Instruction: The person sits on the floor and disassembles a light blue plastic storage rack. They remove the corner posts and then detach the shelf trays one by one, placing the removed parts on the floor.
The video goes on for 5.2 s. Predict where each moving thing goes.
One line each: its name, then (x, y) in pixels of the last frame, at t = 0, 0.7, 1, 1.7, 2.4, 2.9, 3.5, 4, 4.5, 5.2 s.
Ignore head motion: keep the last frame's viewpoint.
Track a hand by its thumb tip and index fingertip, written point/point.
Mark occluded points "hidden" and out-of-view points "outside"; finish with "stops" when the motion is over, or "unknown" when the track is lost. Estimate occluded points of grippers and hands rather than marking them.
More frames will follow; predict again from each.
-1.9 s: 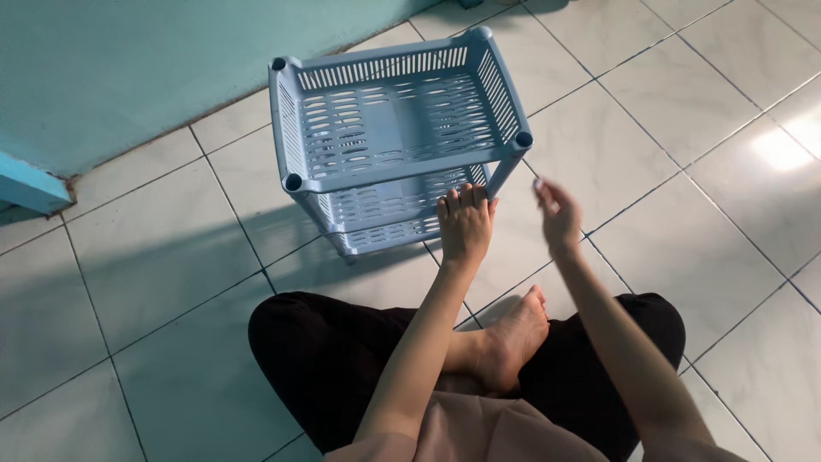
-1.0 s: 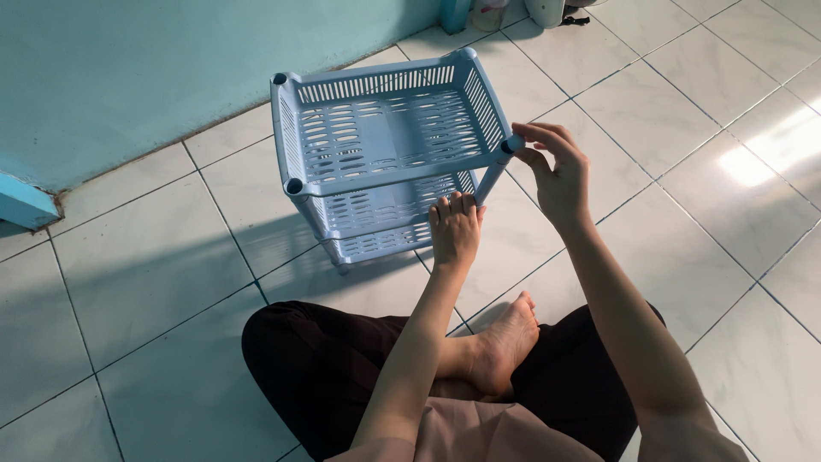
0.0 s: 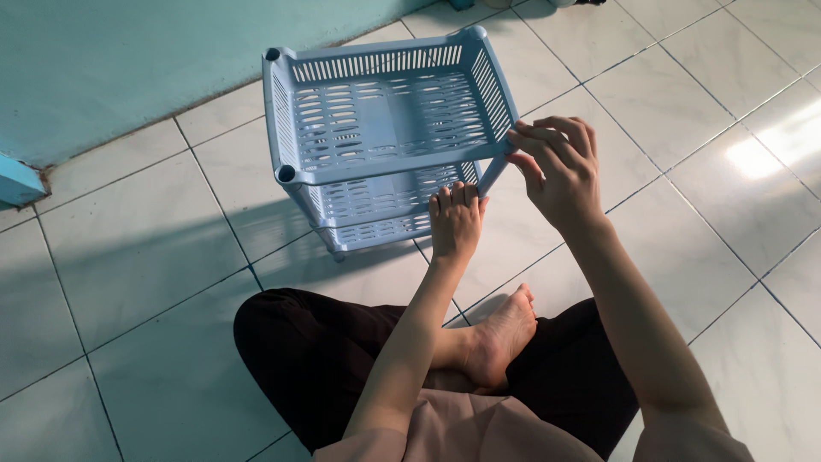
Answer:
light blue plastic storage rack: (387, 144) (390, 147) (390, 147) (380, 144) (402, 137) (404, 124) (343, 204) (341, 196) (401, 149) (423, 134)
small blue corner cap: hidden hidden hidden (487, 143) (487, 143) (487, 143) (487, 143) (495, 145) (507, 199) (540, 183)
left hand: (487, 198)/(469, 194) (316, 225)/(275, 231) (225, 206)/(268, 190) (286, 201)/(314, 212) (449, 228)/(455, 223) (499, 209)/(484, 203) (507, 310)/(517, 319) (506, 295)/(520, 307) (498, 229)/(488, 221) (503, 213)/(493, 199)
right hand: (507, 155)/(511, 133) (492, 192)/(534, 145) (475, 296)/(488, 266) (475, 295)/(473, 285) (479, 292)/(475, 265) (490, 224)/(489, 204) (491, 167)/(498, 147) (491, 154)/(493, 145) (500, 206)/(506, 196) (540, 197)/(545, 175)

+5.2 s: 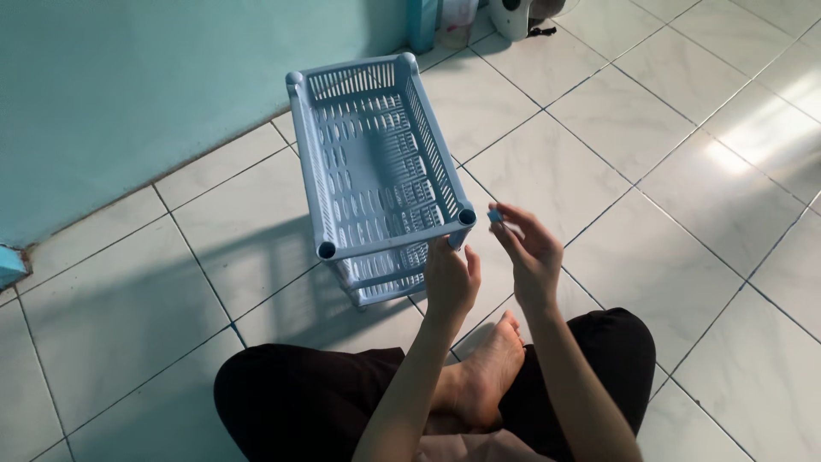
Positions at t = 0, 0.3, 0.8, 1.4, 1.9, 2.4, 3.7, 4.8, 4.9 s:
light blue plastic storage rack: (378, 177) (377, 174) (379, 174) (378, 173) (377, 174) (374, 173) (381, 173) (305, 189) (311, 188)
small blue corner cap: (494, 216) (466, 209) (466, 210) (466, 211) (471, 212) (464, 217) (468, 211) hidden hidden
left hand: (467, 246)/(455, 233) (468, 242)/(456, 225) (470, 243)/(454, 223) (470, 242)/(454, 226) (470, 243)/(454, 223) (473, 245)/(456, 226) (283, 279)/(317, 243) (401, 245)/(405, 260) (411, 238)/(410, 251)
right hand: (497, 228)/(500, 206) (467, 220)/(470, 194) (468, 222)/(467, 201) (473, 224)/(467, 208) (465, 230)/(467, 210) (457, 226)/(465, 217) (469, 315)/(469, 295) (466, 317)/(467, 303) (466, 317)/(467, 304)

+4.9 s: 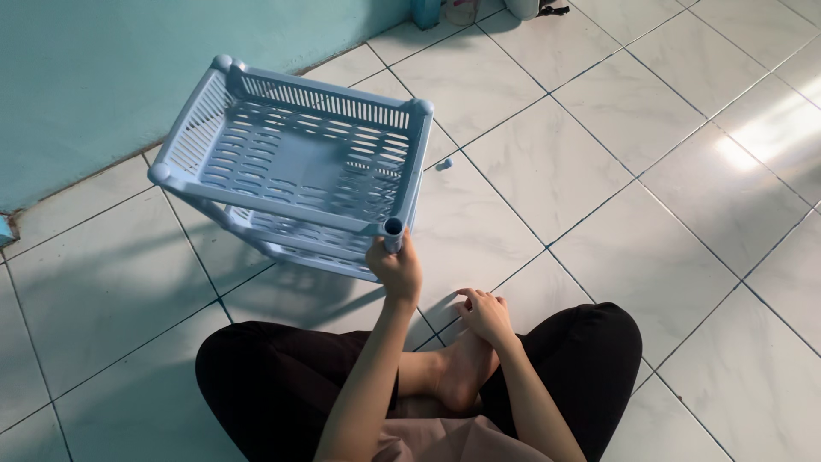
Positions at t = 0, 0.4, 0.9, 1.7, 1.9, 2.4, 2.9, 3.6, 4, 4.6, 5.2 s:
light blue plastic storage rack: (303, 169) (308, 176) (316, 176) (307, 186) (312, 185) (313, 187) (322, 181) (330, 177) stops
small blue corner cap: (445, 163) (445, 163) (445, 163) (445, 163) hidden hidden hidden (485, 165) (444, 167) (440, 176) (445, 173)
left hand: (403, 225)/(401, 238) (427, 198)/(424, 211) (445, 206)/(427, 198) (441, 221)/(425, 201) (442, 216)/(424, 193) (442, 225)/(426, 200) (437, 217)/(419, 190) (438, 209)/(419, 180) stops
right hand: (457, 308)/(459, 294) (457, 308)/(457, 296) (456, 310)/(456, 282) (445, 199)/(444, 173) (445, 188)/(439, 166) (447, 220)/(448, 201) (459, 265)/(449, 246) (484, 177)/(484, 153) (440, 180)/(433, 151) (432, 192)/(428, 157) (435, 186)/(434, 161)

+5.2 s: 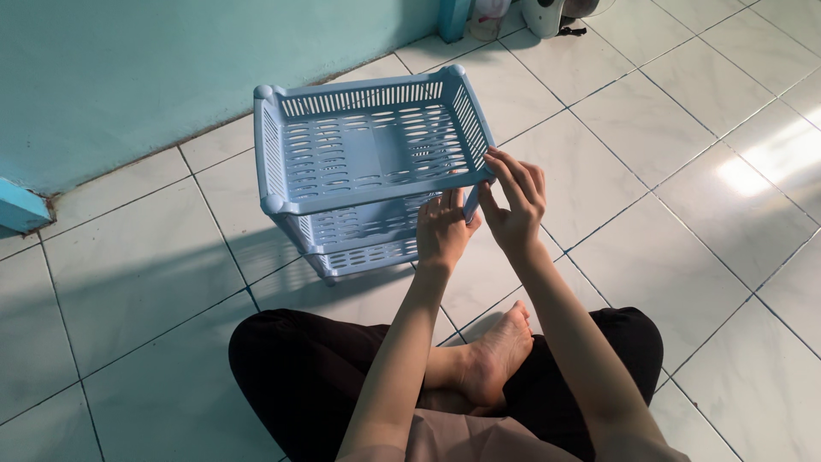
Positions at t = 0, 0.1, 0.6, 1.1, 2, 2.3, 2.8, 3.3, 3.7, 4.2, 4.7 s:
light blue plastic storage rack: (372, 171) (373, 172) (375, 171) (378, 169) (390, 157) (383, 155) (386, 158) (394, 187) (394, 191) (394, 186) (351, 201)
short blue plastic rack leg: hidden hidden hidden hidden hidden hidden hidden hidden (340, 277) (386, 283) (447, 256)
left hand: (472, 208)/(458, 181) (472, 208)/(457, 177) (474, 210)/(459, 179) (387, 267)/(368, 261) (351, 266)/(332, 258) (353, 260)/(344, 245) (352, 267)/(345, 249) (347, 267)/(339, 264) (333, 247)/(358, 229) (370, 262)/(379, 232) (423, 256)/(405, 231)
right hand: (484, 180)/(488, 156) (486, 181)/(488, 157) (462, 277)/(491, 248) (459, 307)/(460, 289) (454, 284)/(468, 253) (461, 270)/(489, 248) (475, 272)/(490, 251) (469, 275)/(491, 252) (485, 272)/(507, 260) (489, 270)/(503, 260) (485, 269)/(487, 258)

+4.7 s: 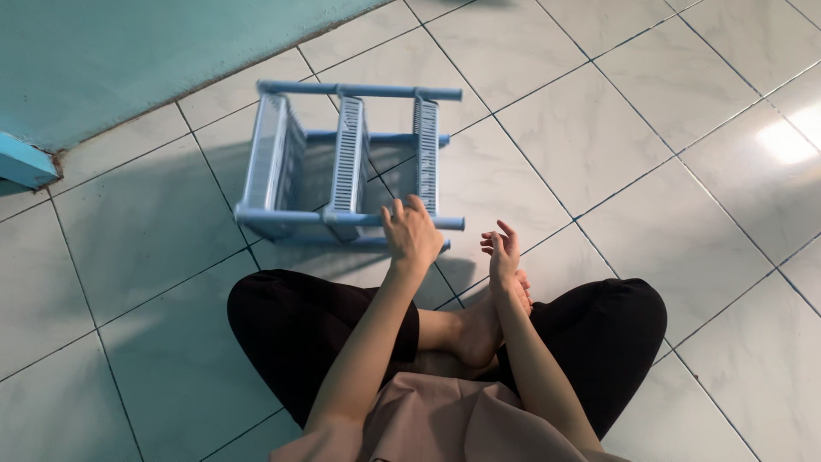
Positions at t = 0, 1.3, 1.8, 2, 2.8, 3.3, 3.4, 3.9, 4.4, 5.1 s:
light blue plastic storage rack: (349, 164) (350, 168) (350, 169) (350, 170) (349, 171) (349, 172) (346, 168) (347, 169) (350, 153) (361, 150)
short blue plastic rack leg: (450, 223) (458, 211) (460, 211) (460, 210) (462, 212) (497, 232) (509, 240) (531, 213) (528, 161) (507, 111)
left hand: (426, 222)/(408, 195) (439, 228)/(444, 183) (438, 230)/(445, 183) (437, 230)/(445, 183) (439, 231)/(444, 184) (439, 233)/(443, 186) (438, 233)/(442, 186) (436, 231)/(440, 183) (433, 227)/(438, 178) (441, 251)/(445, 194)
right hand: (495, 233)/(498, 222) (454, 196)/(471, 217) (460, 194)/(468, 215) (460, 195)/(465, 213) (457, 199)/(473, 220) (497, 215)/(511, 241) (513, 226)/(522, 251) (530, 208)/(520, 215) (511, 172)/(517, 163) (502, 126)/(509, 118)

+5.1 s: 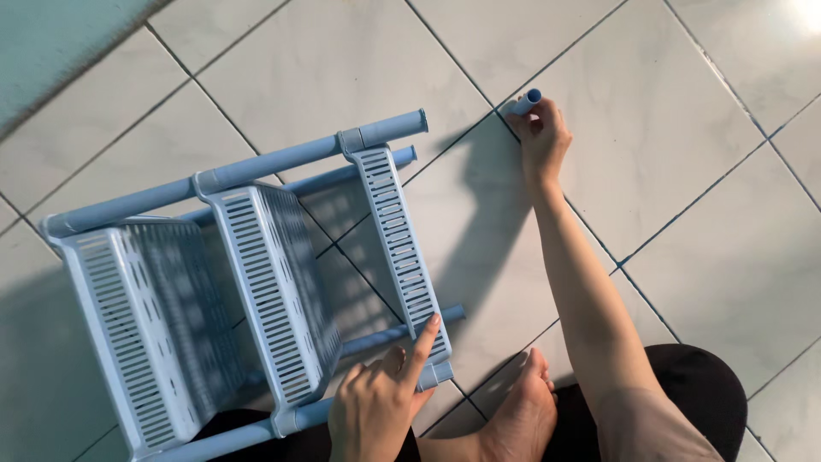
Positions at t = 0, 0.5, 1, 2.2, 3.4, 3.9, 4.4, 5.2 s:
light blue plastic storage rack: (263, 298) (261, 300) (259, 298) (280, 279) (231, 446) (238, 418) (236, 420) (227, 423)
left hand: (431, 388)/(432, 315) (433, 389)/(431, 313) (435, 371)/(431, 308) (439, 384)/(422, 347) outside/(392, 454) outside/(390, 444) outside/(391, 446) outside/(386, 452)
right hand: (512, 114)/(526, 100) (501, 110)/(522, 93) (529, 159)/(553, 134) (516, 301)/(511, 288) (495, 439)/(502, 444) (504, 410)/(521, 415) (497, 376)/(516, 386) (497, 353)/(526, 372)

